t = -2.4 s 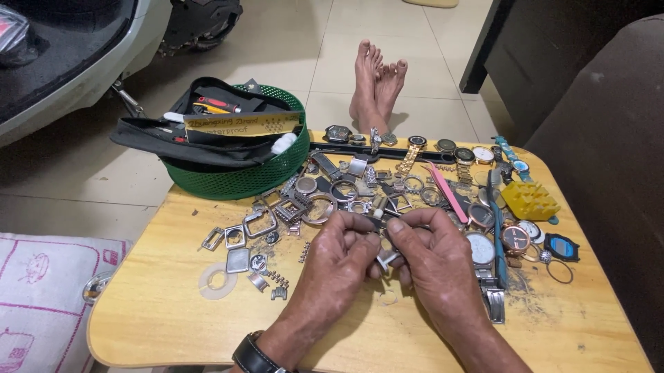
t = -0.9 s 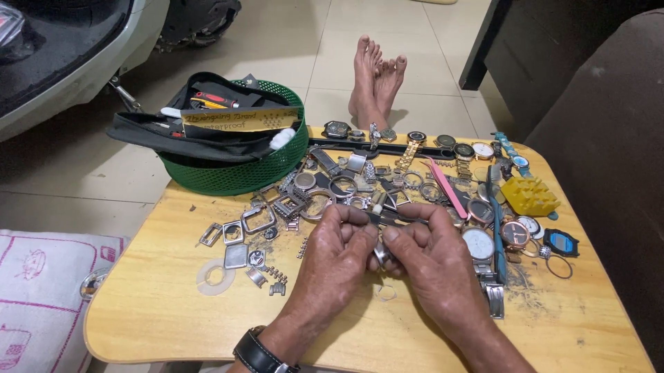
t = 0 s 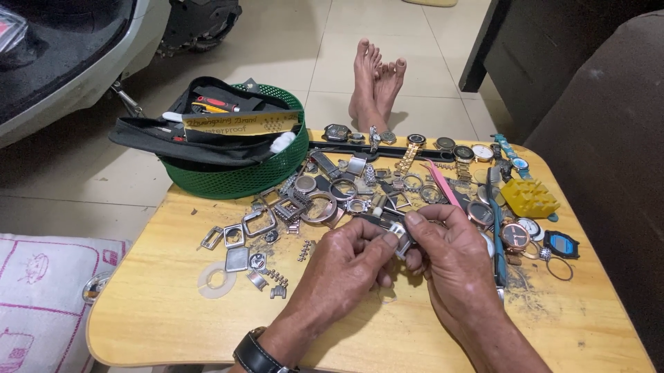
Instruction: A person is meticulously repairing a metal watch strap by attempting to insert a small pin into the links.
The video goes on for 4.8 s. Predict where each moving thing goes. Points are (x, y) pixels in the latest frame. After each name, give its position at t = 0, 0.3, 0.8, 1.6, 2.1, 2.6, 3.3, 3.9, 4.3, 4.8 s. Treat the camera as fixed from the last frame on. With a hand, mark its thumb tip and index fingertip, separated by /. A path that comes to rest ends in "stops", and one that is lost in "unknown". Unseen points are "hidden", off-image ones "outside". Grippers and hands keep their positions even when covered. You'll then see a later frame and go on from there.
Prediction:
small silver metal watch piece: (400, 238) (392, 241) (394, 245) (386, 246) (398, 252) (400, 245) (398, 252) (399, 253) (391, 247) (393, 248)
left hand: (392, 243)/(392, 252) (382, 240)/(387, 250) (391, 241)/(393, 258) (379, 236)/(386, 243) (390, 239)/(395, 255) (392, 241)/(395, 250) (389, 242)/(394, 268) (391, 242)/(394, 268) (387, 238)/(396, 246) (388, 232)/(394, 245)
right hand: (413, 222)/(416, 212) (403, 233)/(404, 219) (406, 227)/(408, 218) (398, 244)/(403, 218) (407, 225)/(408, 220) (410, 225)/(408, 217) (406, 227)/(408, 218) (405, 228)/(405, 221) (397, 235)/(403, 214) (405, 231)/(409, 219)

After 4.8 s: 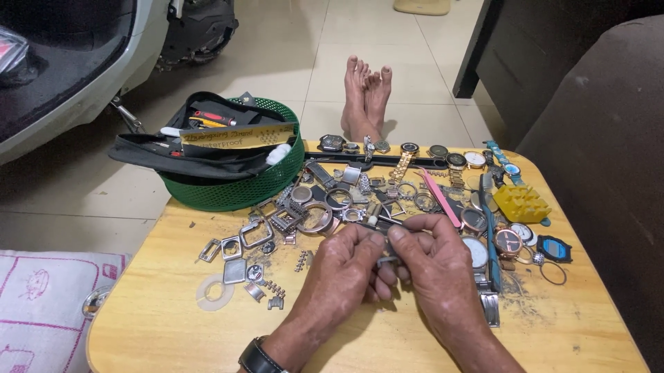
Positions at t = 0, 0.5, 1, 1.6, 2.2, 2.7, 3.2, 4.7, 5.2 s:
left hand: (381, 239)/(388, 251) (384, 237)/(397, 253) (386, 246)/(390, 265) (390, 249)/(394, 269) (385, 240)/(393, 259) (377, 236)/(388, 252) (374, 230)/(386, 249) (380, 240)/(392, 259) (377, 237)/(389, 257)

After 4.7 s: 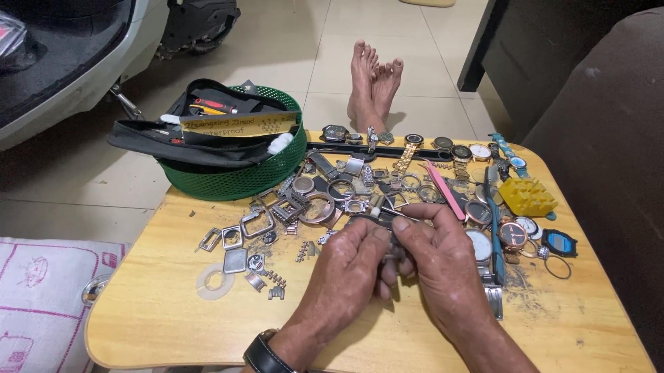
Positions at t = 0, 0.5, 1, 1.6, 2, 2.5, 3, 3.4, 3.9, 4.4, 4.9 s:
left hand: (385, 233)/(397, 252) (382, 230)/(393, 250) (375, 222)/(388, 241) (389, 232)/(400, 255) (385, 230)/(392, 254) (379, 236)/(385, 258) (386, 237)/(394, 257) (387, 234)/(398, 254) (377, 225)/(387, 244) (377, 224)/(389, 246) (384, 231)/(394, 249)

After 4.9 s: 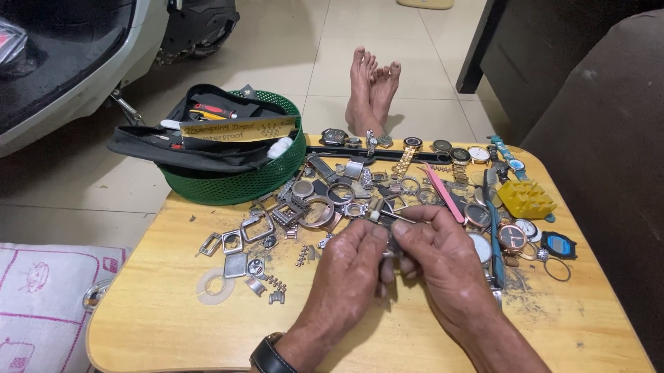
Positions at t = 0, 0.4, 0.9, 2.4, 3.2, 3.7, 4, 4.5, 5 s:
left hand: (383, 233)/(393, 250) (384, 228)/(397, 249) (381, 229)/(393, 248) (383, 231)/(390, 254) (385, 231)/(394, 253) (391, 236)/(398, 257) (379, 226)/(390, 245) (379, 229)/(388, 250) (394, 240)/(399, 264)

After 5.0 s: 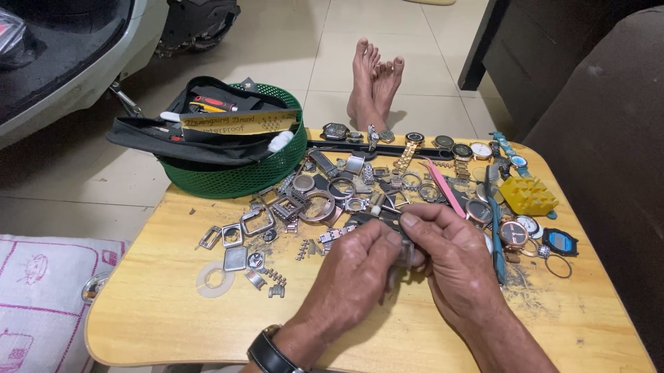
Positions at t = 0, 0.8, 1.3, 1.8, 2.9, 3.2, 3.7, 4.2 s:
small silver metal watch piece: (405, 251) (401, 243) (387, 238) (395, 245) (397, 246) (400, 250) (401, 239) (405, 233)
left hand: (398, 237)/(402, 262) (391, 227)/(405, 246) (381, 219)/(393, 239) (387, 227)/(394, 249) (391, 225)/(399, 249) (392, 228)/(400, 254) (392, 225)/(401, 243) (399, 237)/(400, 237)
right hand: (413, 226)/(405, 213) (417, 223)/(412, 219) (404, 232)/(403, 214) (407, 224)/(406, 212) (411, 222)/(408, 212) (410, 223)/(411, 217) (416, 224)/(415, 214) (422, 219)/(422, 208)

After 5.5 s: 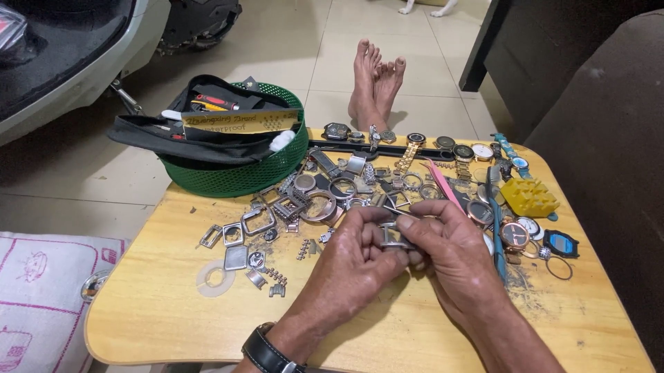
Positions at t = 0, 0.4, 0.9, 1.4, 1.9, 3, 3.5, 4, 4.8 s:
left hand: (401, 258)/(389, 215) (399, 249)/(399, 228) (401, 250)/(389, 217) (403, 250)/(389, 217) (395, 251)/(385, 216) (389, 231)/(387, 236) (397, 241)/(401, 246) (389, 231)/(395, 233) (391, 229)/(395, 234)

